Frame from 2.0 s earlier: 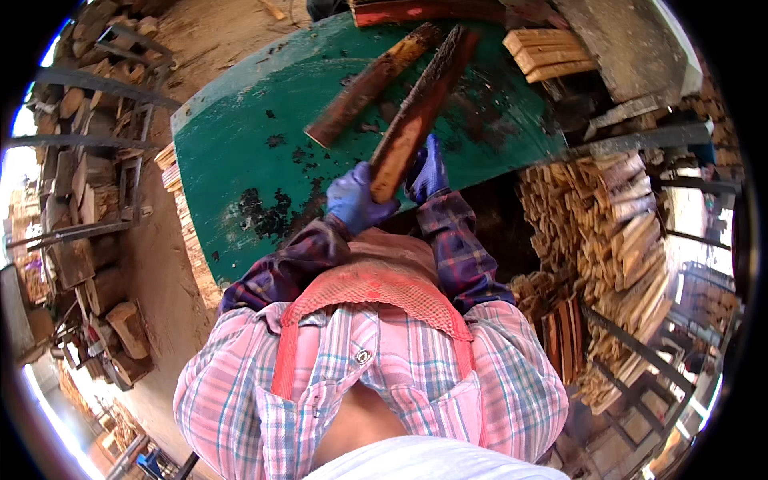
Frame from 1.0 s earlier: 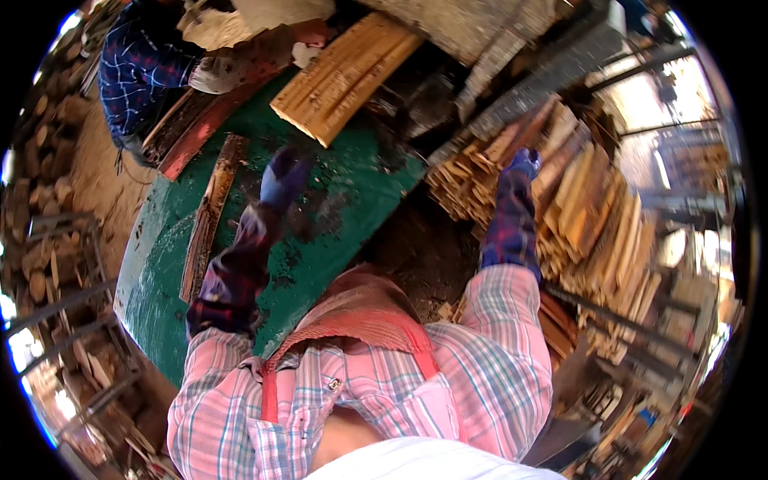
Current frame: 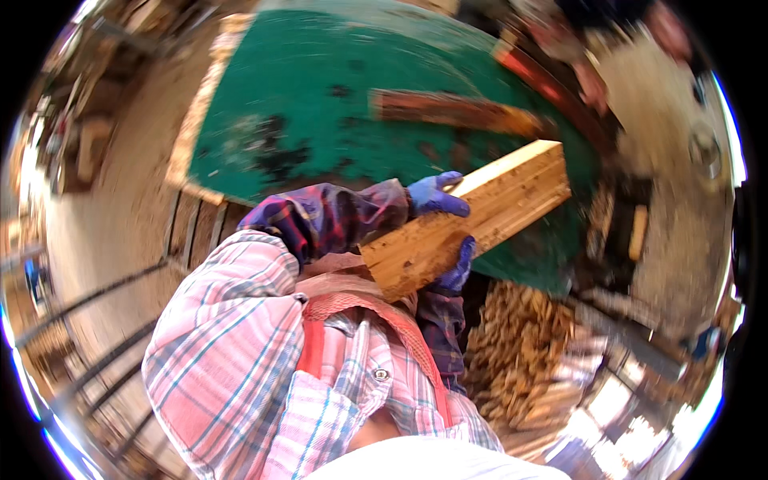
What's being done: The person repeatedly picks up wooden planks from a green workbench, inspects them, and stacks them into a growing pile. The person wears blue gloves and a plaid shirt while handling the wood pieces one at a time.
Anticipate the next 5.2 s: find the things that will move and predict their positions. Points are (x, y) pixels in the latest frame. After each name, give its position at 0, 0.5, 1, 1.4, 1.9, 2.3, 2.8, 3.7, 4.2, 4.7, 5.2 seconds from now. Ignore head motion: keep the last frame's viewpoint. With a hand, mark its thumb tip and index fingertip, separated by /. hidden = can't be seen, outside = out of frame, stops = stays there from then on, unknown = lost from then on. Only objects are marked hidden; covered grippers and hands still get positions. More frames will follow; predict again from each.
bundle of pale sawn planks: (468, 216) (176, 163) (165, 237) (202, 200) (210, 195) stops
left hand: (466, 211)/(462, 178) (174, 176)/(179, 157) (174, 250)/(180, 241) (211, 211)/(213, 212) (170, 314)/(166, 319) (172, 342)/(168, 343) (179, 337)/(177, 339) (180, 328)/(178, 330) (200, 335)/(198, 336) (202, 343)/(199, 344) (200, 315)/(198, 309)
right hand: (473, 244)/(452, 221) (203, 168)/(215, 131) (177, 237)/(187, 222) (224, 219)/(234, 207) (199, 165)/(203, 148) (218, 157)/(234, 152) (226, 150)/(245, 142) (221, 164)/(243, 159) (218, 175)/(238, 169) (217, 166)/(238, 160) (218, 165)/(226, 156)

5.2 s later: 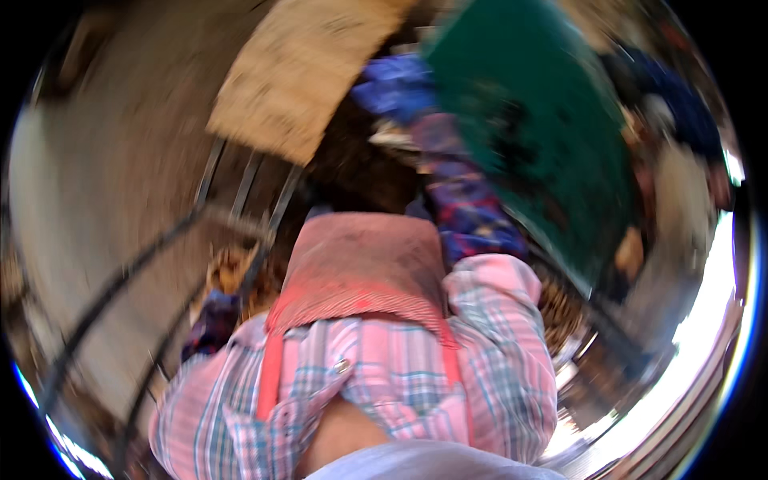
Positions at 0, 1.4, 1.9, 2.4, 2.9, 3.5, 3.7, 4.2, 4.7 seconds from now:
bundle of pale sawn planks: hidden (632, 230) (573, 145) (495, 66) (526, 67) (555, 14) stops
reddish narrow slab: hidden (613, 254) (591, 182) (621, 136) (621, 136) (621, 136) (621, 136) (621, 136) (632, 152)
pale narrow plank: hidden hidden hidden hidden hidden (600, 240) (536, 359) (490, 420) hidden
left hand: (236, 287)/(230, 277) (632, 215)/(625, 209) (543, 141)/(530, 117) (438, 126)/(414, 97) (504, 142)/(455, 97) (539, 129)/(554, 96) (535, 162)/(553, 144) (583, 163)/(591, 144) (619, 138)/(627, 122)
right hand: (370, 94)/(382, 86) (615, 240)/(608, 236) (534, 188)/(520, 196) (542, 131)/(533, 125) (536, 121)/(515, 115) (568, 257)/(564, 239) (527, 347)/(527, 336) (517, 397)/(510, 399) (636, 264)/(627, 262)

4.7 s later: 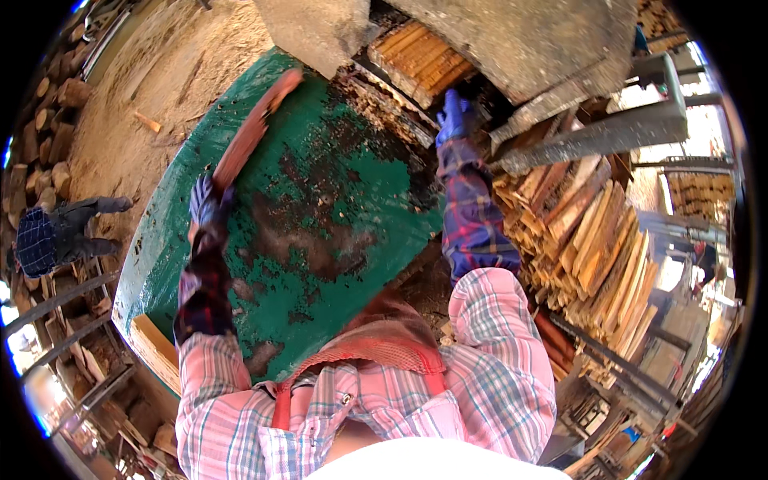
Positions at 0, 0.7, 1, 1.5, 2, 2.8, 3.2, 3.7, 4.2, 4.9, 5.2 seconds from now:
reddish narrow slab: (247, 138) (249, 105) (249, 105) (249, 105) hidden hidden hidden hidden hidden hidden hidden
orange slab with a knot: hidden (452, 91) (427, 112) (302, 250) (227, 150) stops
dark rough bark slab: hidden (380, 36) (367, 39) (239, 206) (204, 137) stops
pale plank with a dark knot: hidden hidden hidden hidden hidden (469, 251) (510, 377) (544, 357) hidden hidden hidden
bundle of orange sawn planks: (420, 60) (420, 60) (420, 60) (420, 60) (420, 60) (372, 82) (375, 62) (338, 123) (255, 287) (189, 243) (176, 254)
left hand: (226, 193)/(204, 181) (371, 45)/(361, 59) (346, 56)/(350, 63) (226, 276)/(212, 260) (273, 215)/(254, 188) (360, 120)/(344, 67) (358, 104)/(350, 60) (324, 203)/(296, 154) (312, 355)/(267, 349) (170, 374)/(183, 370) (159, 367)/(166, 353)
right hand: (444, 91)/(447, 96) (439, 87)/(449, 93) (401, 136)/(407, 130) (293, 298)/(292, 287) (374, 142)/(373, 145) (447, 306)/(444, 304) (465, 386)/(466, 384) (471, 254)/(470, 251) (272, 312)/(279, 280) (148, 249)/(160, 244) (136, 269)/(144, 257)

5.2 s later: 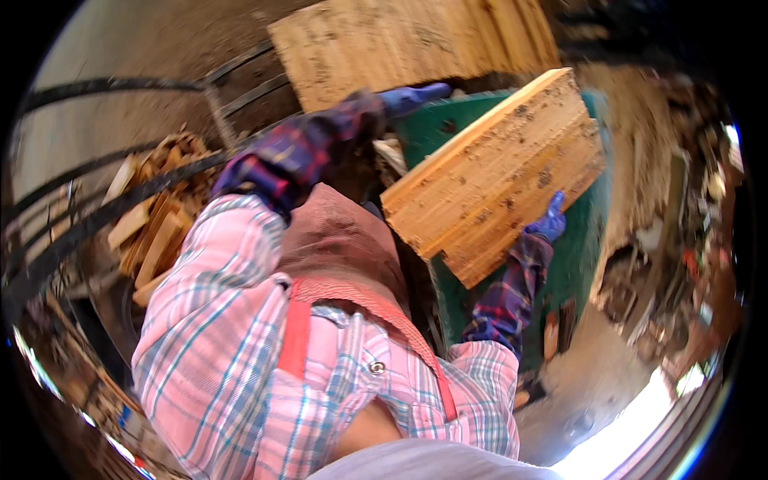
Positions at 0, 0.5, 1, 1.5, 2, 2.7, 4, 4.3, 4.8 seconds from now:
bundle of pale sawn planks: (475, 156) (269, 418) (290, 93) (380, 79) hidden hidden hidden hidden hidden
bundle of orange sawn planks: (523, 204) (473, 190) (339, 83) (412, 83) hidden hidden hidden hidden hidden
thin pale orange slab: hidden hidden hidden hidden hidden (539, 387) (630, 312) stops
orange wavy-edged plank: hidden hidden hidden hidden hidden hidden (556, 386) (541, 393) (470, 407)
reddish-brown bark slab: hidden hidden hidden hidden hidden hidden (593, 381) (595, 372) (593, 364)
left hand: (451, 97)/(447, 101) (281, 97)/(333, 87) (269, 92)/(279, 92) (393, 41)/(396, 52) (583, 351)/(594, 342) (562, 368)/(568, 339) (593, 369)/(593, 363) (592, 357)/(598, 355) (576, 350)/(595, 343)
right hand: (559, 195)/(553, 192) (511, 132)/(519, 116) (348, 89)/(372, 78) (460, 226)/(477, 205) (517, 381)/(518, 380) (536, 384)/(533, 378) (564, 404)/(562, 390) (549, 411)/(544, 400) (473, 436)/(470, 430)

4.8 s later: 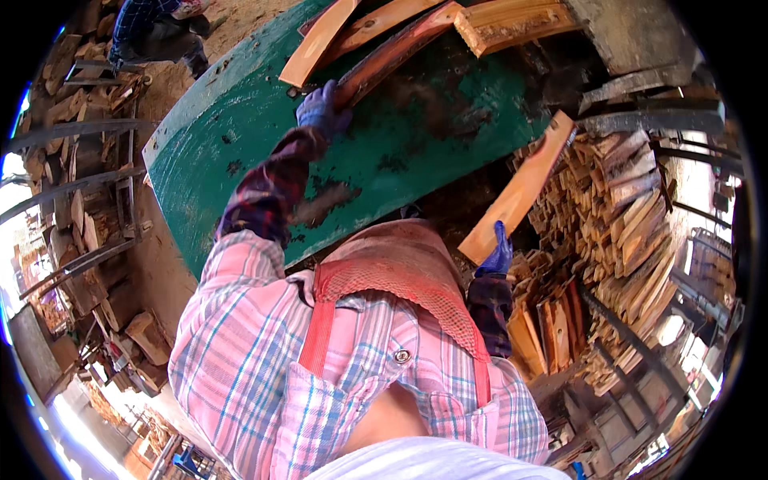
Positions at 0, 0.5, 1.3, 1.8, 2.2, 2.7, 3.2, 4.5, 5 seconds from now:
orange wavy-edged plank: (520, 190) (580, 299) (580, 315) (580, 315) (580, 315) (580, 315) (580, 315) (580, 315) hidden
reddish-brown bark slab: (391, 55) (348, 118) (552, 166) (553, 268) (575, 268) (600, 315) hidden hidden hidden
small bundle of rough planks: (514, 24) (514, 24) (462, 10) (458, 3) (457, 2) outside (379, 120) (185, 197) (185, 197)
left hand: (348, 116)/(337, 88) (301, 209)/(289, 181) (438, 76)/(424, 29) (432, 44)/(423, 8) (427, 41)/(413, 2) (410, 55)/(407, 16) (342, 207)/(320, 171) (410, 96)/(396, 65) outside
right hand: (495, 233)/(496, 228) (570, 298)/(564, 287) (561, 185)/(553, 175) (545, 268)/(545, 268) (581, 279)/(573, 255) (599, 324)/(598, 306) (381, 149)/(381, 153) (479, 151)/(476, 148) (550, 32)/(552, 42)

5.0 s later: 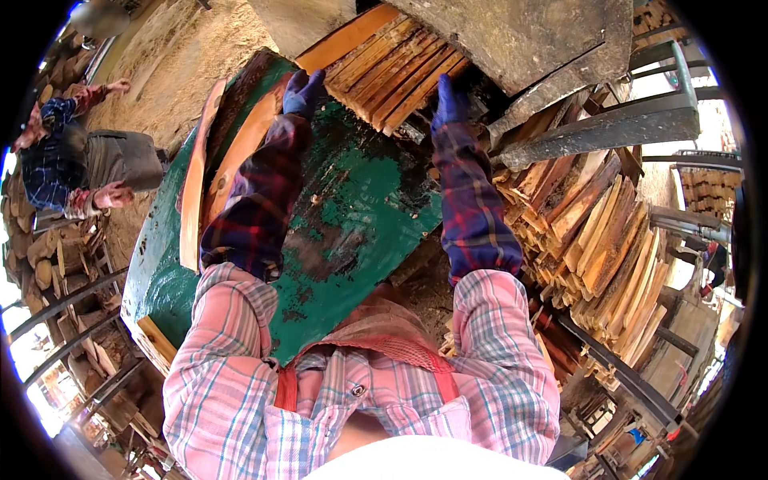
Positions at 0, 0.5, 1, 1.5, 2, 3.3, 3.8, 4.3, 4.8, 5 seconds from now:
smooth orange slab: (426, 91) (409, 139) (203, 154) (184, 148) (184, 148) (184, 148) (184, 148) (184, 148) hidden hidden
bundle of bark-edged planks: (386, 66) (386, 66) (386, 66) (379, 88) (365, 99) (285, 139) (285, 139) (287, 224) (288, 344) (339, 363)
wide tan plank: hidden hidden hidden hidden hidden (484, 345) (542, 347) stops
left hand: (323, 74)/(312, 71) (354, 167)/(348, 144) (251, 164)/(232, 129) (293, 98)/(306, 103) (304, 113)/(302, 111) (395, 387)/(406, 357) (228, 160)/(226, 146) (283, 273)/(287, 245) (299, 379)/(294, 344) (337, 381)/(326, 346)
right hand: (437, 82)/(445, 87) (372, 189)/(370, 192) (382, 164)/(384, 157) (353, 130)/(378, 124) (338, 135)/(369, 130) (417, 405)/(422, 389) (369, 227)/(381, 205) (305, 258)/(312, 226) (329, 348)/(323, 324) (352, 373)/(357, 343)

